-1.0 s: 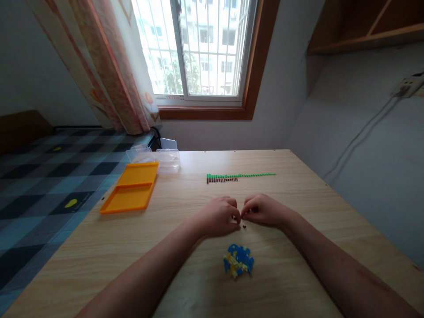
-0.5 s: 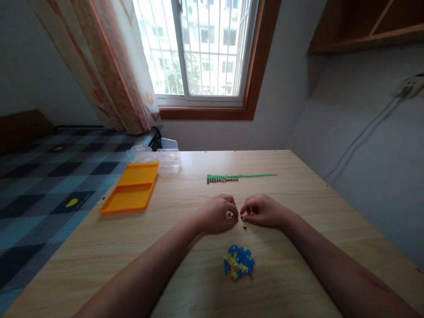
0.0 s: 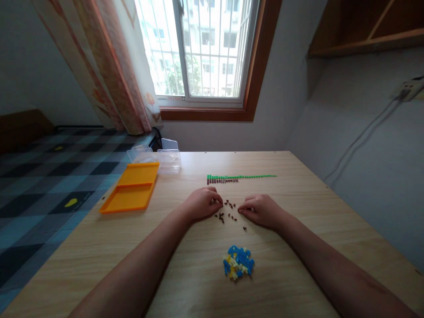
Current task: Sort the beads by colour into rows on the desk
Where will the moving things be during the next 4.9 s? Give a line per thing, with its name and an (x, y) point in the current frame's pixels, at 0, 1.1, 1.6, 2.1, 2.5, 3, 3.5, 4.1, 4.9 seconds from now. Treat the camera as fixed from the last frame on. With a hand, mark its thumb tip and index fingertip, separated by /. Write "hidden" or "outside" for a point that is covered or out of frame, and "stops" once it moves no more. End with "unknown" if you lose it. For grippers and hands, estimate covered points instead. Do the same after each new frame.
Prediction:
small brown bead: (244, 228) (244, 227) (238, 206) (237, 207) (234, 207) (233, 206) hidden hidden hidden
right hand: (242, 212)/(239, 214) (248, 230)/(245, 231) (242, 208)/(238, 209) (239, 207)/(238, 209) (239, 210)/(235, 211) (238, 211)/(233, 211) (224, 216)/(222, 219) (225, 209)/(224, 211) (225, 220)/(225, 223)

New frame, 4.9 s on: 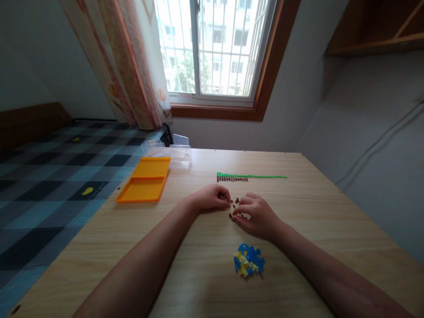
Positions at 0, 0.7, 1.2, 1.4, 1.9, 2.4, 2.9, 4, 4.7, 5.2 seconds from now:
small brown bead: hidden hidden hidden hidden hidden hidden hidden (236, 198) (253, 182) (251, 178)
left hand: (230, 207)/(229, 205) (225, 215)/(232, 214) (226, 214)/(232, 213) (228, 212)/(231, 213) (231, 210)/(232, 210) (226, 211)/(221, 208) (231, 206)/(224, 204) (230, 190)/(222, 198) (226, 187)/(218, 195) (227, 193)/(220, 200)
right hand: (235, 217)/(235, 219) (233, 219)/(233, 221) (234, 215)/(232, 218) (250, 205)/(248, 207) (257, 211)/(251, 214) (259, 211)/(259, 213) (251, 206)/(249, 206) (247, 199)/(236, 197) (254, 182)/(254, 183) (254, 178)/(250, 178)

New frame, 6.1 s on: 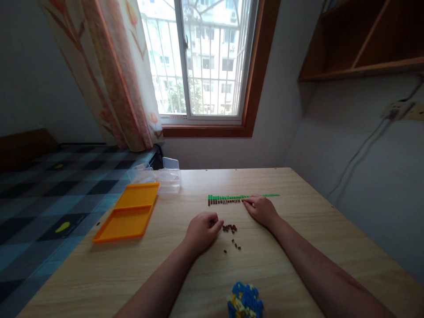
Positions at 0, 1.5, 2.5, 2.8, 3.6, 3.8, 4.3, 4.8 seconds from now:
small brown bead: hidden hidden (238, 219) (238, 218) (244, 211) (243, 210) (244, 201) (243, 201)
right hand: (245, 202)/(242, 202) (246, 202)/(242, 202) (245, 219)/(237, 220) (246, 217)/(239, 219) (251, 211)/(246, 211) (248, 210)/(244, 211) (248, 202)/(244, 201) (247, 203)/(242, 202)

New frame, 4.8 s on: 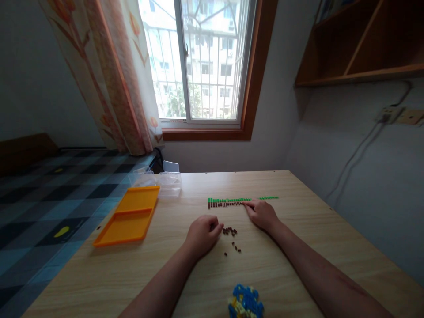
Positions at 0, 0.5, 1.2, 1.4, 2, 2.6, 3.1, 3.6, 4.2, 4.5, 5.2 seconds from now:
small brown bead: hidden hidden hidden hidden (231, 228) (232, 226) (234, 221) (236, 218) (247, 203) stops
left hand: (221, 225)/(214, 233) (221, 225)/(215, 233) (221, 225)/(215, 233) (221, 225)/(215, 233) (218, 227)/(225, 228) (215, 227)/(221, 215) (220, 227)/(223, 228) (219, 227)/(222, 229) (218, 226)/(222, 227) stops
right hand: (247, 206)/(242, 204) (247, 205)/(243, 205) (247, 205)/(243, 205) (248, 204)/(243, 203) (241, 225)/(231, 227) (242, 225)/(232, 227) (237, 221)/(236, 221) (239, 218)/(236, 219) (249, 203)/(248, 204) stops

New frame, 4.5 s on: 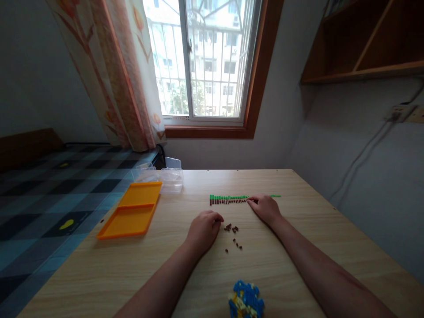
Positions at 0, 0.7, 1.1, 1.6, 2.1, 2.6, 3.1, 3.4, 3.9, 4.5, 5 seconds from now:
small brown bead: (223, 221) (222, 221) (222, 222) (223, 220) (230, 210) (252, 200) stops
right hand: (249, 200)/(248, 201) (249, 200)/(247, 200) (234, 215)/(229, 217) (226, 220)/(224, 222) (233, 210)/(231, 212) (254, 200)/(253, 201) (251, 200)/(250, 201) (251, 200)/(250, 201) (246, 209)/(243, 209) (240, 221)/(236, 221) (246, 225)/(237, 228)

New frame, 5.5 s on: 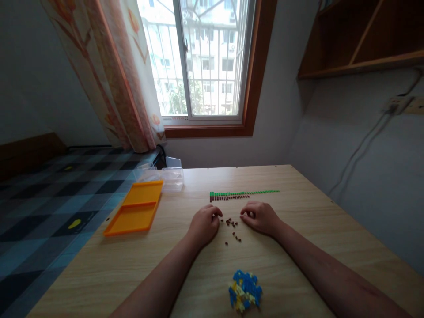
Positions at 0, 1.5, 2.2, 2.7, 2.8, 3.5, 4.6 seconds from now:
small brown bead: (240, 216) (256, 201) (251, 197) stops
small brown bead: (236, 223) (236, 223) (236, 223) (236, 223) (236, 223) (237, 222) (254, 197)
right hand: (243, 216)/(243, 217) (261, 201)/(256, 201) (257, 198)/(252, 196) (257, 197)/(252, 195) (258, 197)/(252, 195) (241, 223)/(237, 225) (257, 197)/(254, 197)

